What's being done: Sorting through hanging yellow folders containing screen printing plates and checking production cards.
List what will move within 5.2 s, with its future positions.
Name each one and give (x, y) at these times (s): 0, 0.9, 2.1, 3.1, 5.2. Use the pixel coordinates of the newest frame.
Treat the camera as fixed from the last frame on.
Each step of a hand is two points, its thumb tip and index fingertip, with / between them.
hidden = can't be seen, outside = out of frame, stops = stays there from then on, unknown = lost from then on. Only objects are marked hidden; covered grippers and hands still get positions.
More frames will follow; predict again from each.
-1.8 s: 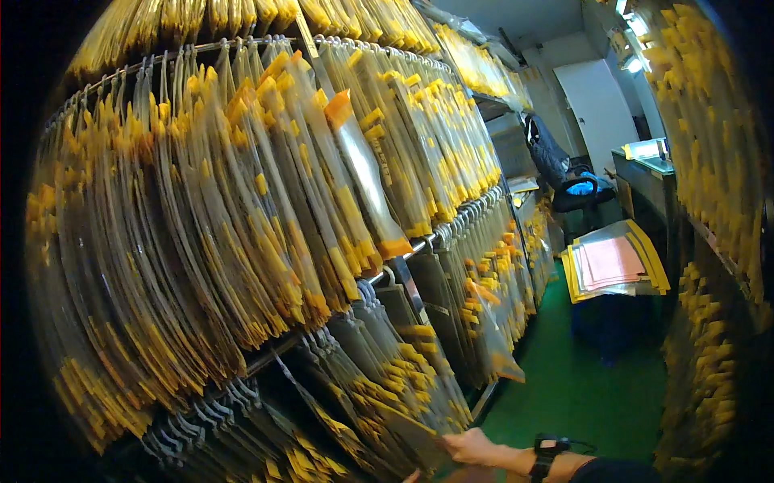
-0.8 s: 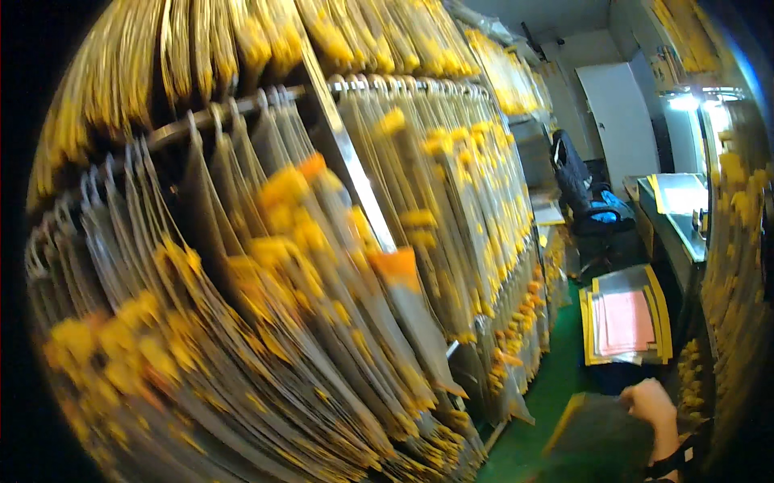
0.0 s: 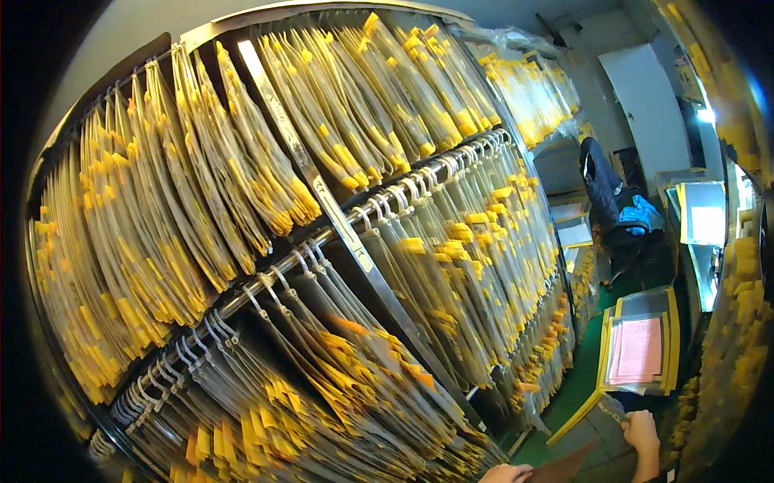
large yellow-edged film sleeve: (593, 432) (588, 360) (576, 352) (595, 364) (599, 367)
single pink production card: (562, 466) (598, 352) hidden (600, 368) (603, 374)
left hand: (528, 475)/(530, 473) (571, 371)/(568, 373) (573, 364)/(567, 371) (581, 379)/(576, 383) (584, 383)/(581, 388)
right hand: (624, 428)/(626, 422) (612, 357)/(611, 354) (601, 353)/(594, 350) (609, 360)/(607, 360) (615, 363)/(615, 364)

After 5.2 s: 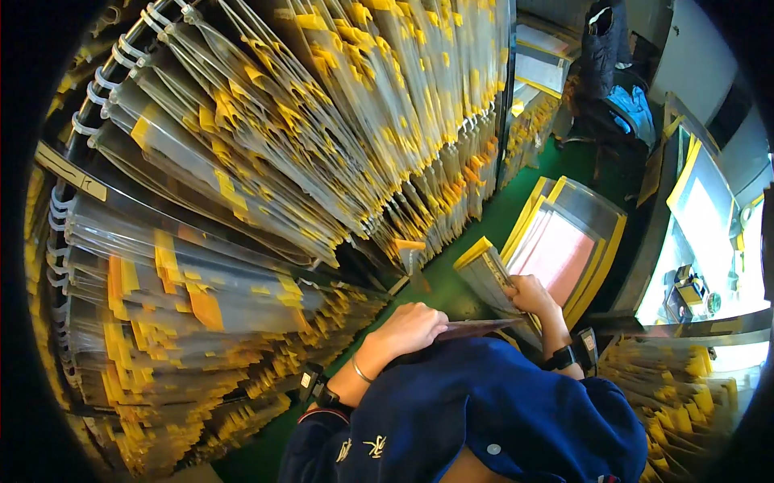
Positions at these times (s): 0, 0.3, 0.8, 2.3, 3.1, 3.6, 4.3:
large yellow-edged film sleeve: (491, 280) (492, 280) (496, 281) (486, 280) (465, 259) (466, 257) (477, 254)
single pink production card: (474, 327) (476, 327) (480, 333) (476, 326) hidden hidden (462, 303)
left hand: (444, 329)/(441, 326) (446, 330)/(443, 326) (451, 332)/(448, 331) (442, 331)/(437, 327) (439, 323)/(428, 323) (441, 325)/(430, 323) (439, 314)/(432, 308)
right hand: (510, 290)/(511, 287) (510, 289)/(512, 287) (514, 290)/(517, 288) (501, 289)/(504, 287) (489, 276)/(490, 270) (491, 275)/(491, 268) (502, 272)/(502, 261)

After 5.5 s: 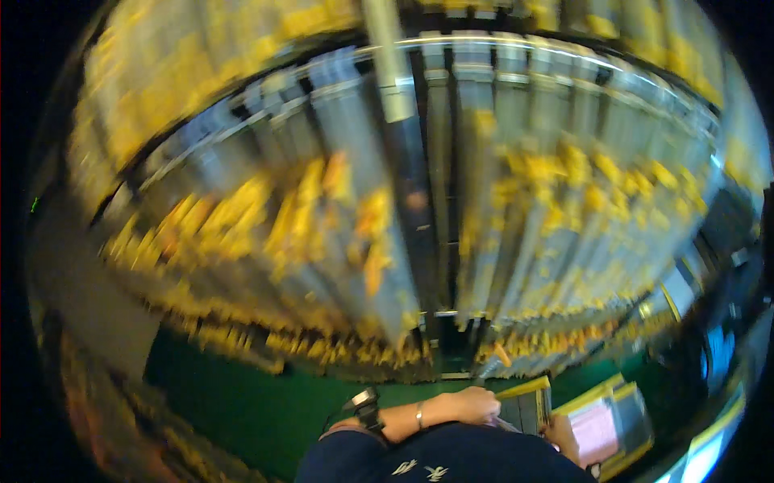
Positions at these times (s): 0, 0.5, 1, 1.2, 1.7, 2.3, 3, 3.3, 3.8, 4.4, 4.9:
large yellow-edged film sleeve: (525, 407) (587, 425) (628, 438) (598, 440) (590, 443) (597, 437) (588, 442) (591, 442) (603, 434) (588, 466) (589, 461)
single pink production card: (508, 426) (545, 448) (552, 442) (547, 433) (556, 438) (559, 449) (514, 467) (511, 471) (583, 442) hidden hidden
bunch of pink production cards: (593, 431) (593, 431) hidden hidden hidden hidden hidden hidden hidden (583, 437) (578, 441)
left hand: (489, 421)/(485, 418) (501, 428)/(497, 427) (500, 429)/(499, 428) (494, 421)/(493, 420) (507, 427)/(506, 429) (543, 432)/(542, 433) (521, 446)/(529, 445) (536, 445)/(539, 442) (545, 451)/(549, 449) (552, 447)/(558, 419) (557, 449)/(558, 427)
right hand: (541, 428)/(545, 426) (604, 453)/(605, 449) outside outside (523, 482)/(515, 482) outside outside outside (515, 480)/(507, 469) outside outside

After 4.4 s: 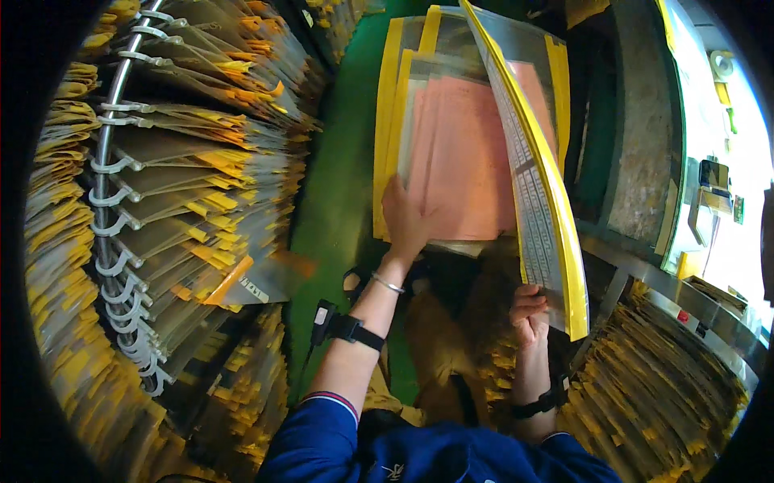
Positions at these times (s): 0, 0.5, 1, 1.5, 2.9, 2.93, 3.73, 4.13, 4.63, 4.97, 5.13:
large yellow-edged film sleeve: (532, 181) (523, 181) (527, 188) (507, 138) (463, 26) stops
bunch of pink production cards: (466, 157) (472, 158) (302, 152) (261, 274) (593, 167) (591, 166) (573, 194) (572, 191) (592, 184) (666, 346) outside
left hand: (446, 209)/(397, 176) (456, 195)/(414, 172) (279, 227)/(279, 222) (304, 293)/(302, 280) (348, 245)/(366, 246) (347, 245)/(366, 246) (336, 252)/(351, 279) (340, 255)/(357, 273) (341, 248)/(356, 271) (308, 289)/(333, 307) (294, 331)/(322, 342)
right hand: (546, 289)/(536, 280) (535, 295)/(529, 294) (534, 293)/(531, 292) (436, 256)/(424, 256) (559, 235)/(559, 223) (559, 235)/(559, 223) (572, 243)/(578, 223) (573, 245)/(579, 222) (578, 240)/(581, 225) (597, 272)/(601, 250) (607, 333)/(615, 311)

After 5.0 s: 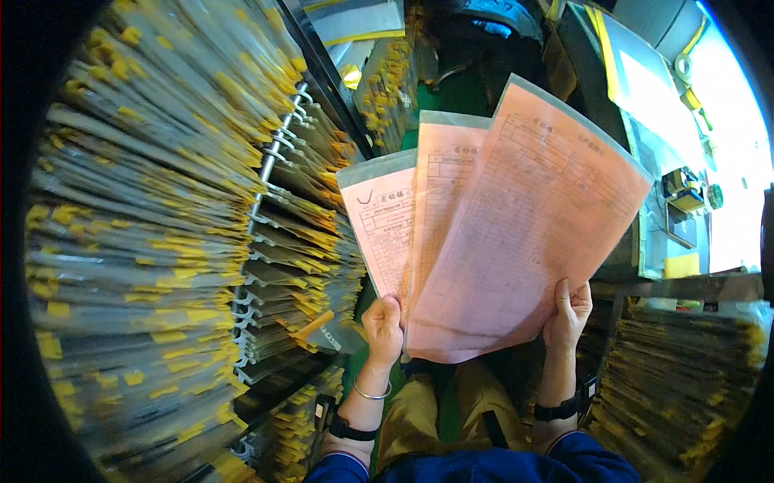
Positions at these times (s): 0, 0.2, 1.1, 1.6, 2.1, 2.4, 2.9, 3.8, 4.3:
bunch of pink production cards: (496, 235) (509, 247) hidden hidden hidden hidden hidden hidden hidden
left hand: (388, 296)/(400, 316) (380, 315)/(393, 333) outside outside outside outside unknown
right hand: (566, 280)/(568, 267) (577, 313)/(581, 298) unknown

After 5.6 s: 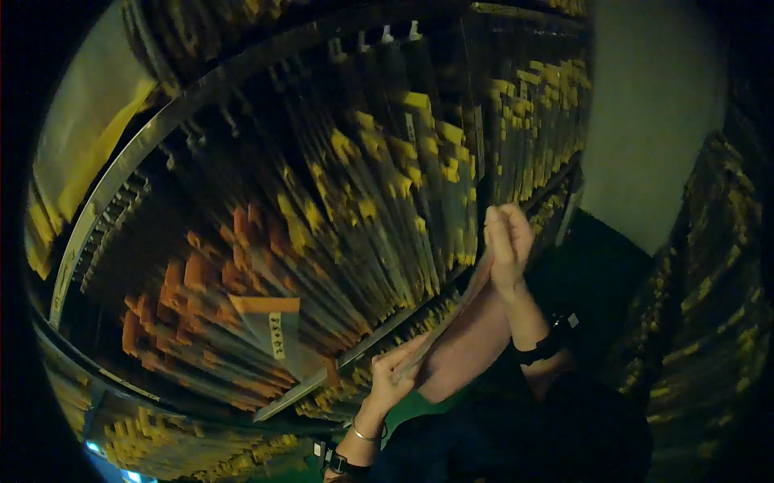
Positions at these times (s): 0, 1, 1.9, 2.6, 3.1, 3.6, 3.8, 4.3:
bunch of pink production cards: (466, 338) (433, 219) (441, 240) (435, 240) (432, 237) (436, 247) (436, 260) (447, 254)
yellow-edged hanging sleeve labeled 24229: (417, 133) (366, 167) (404, 125) stops
yellow-edged hanging sleeve labeled 24256: hidden hidden hidden hidden (386, 150) (371, 149) hidden hidden
left hand: (418, 358)/(423, 341) (380, 223)/(373, 208) (381, 214)/(354, 204) (390, 223)/(391, 208) (389, 226)/(389, 208) (397, 216)/(381, 208) (383, 219)/(383, 206) (392, 232)/(389, 232)
right hand: (488, 212)/(489, 225) (386, 175)/(387, 171) (399, 196)/(397, 188) (403, 199)/(396, 194) (408, 186)/(406, 178) (422, 205)/(427, 184) (413, 220)/(413, 211) (426, 199)/(425, 188)

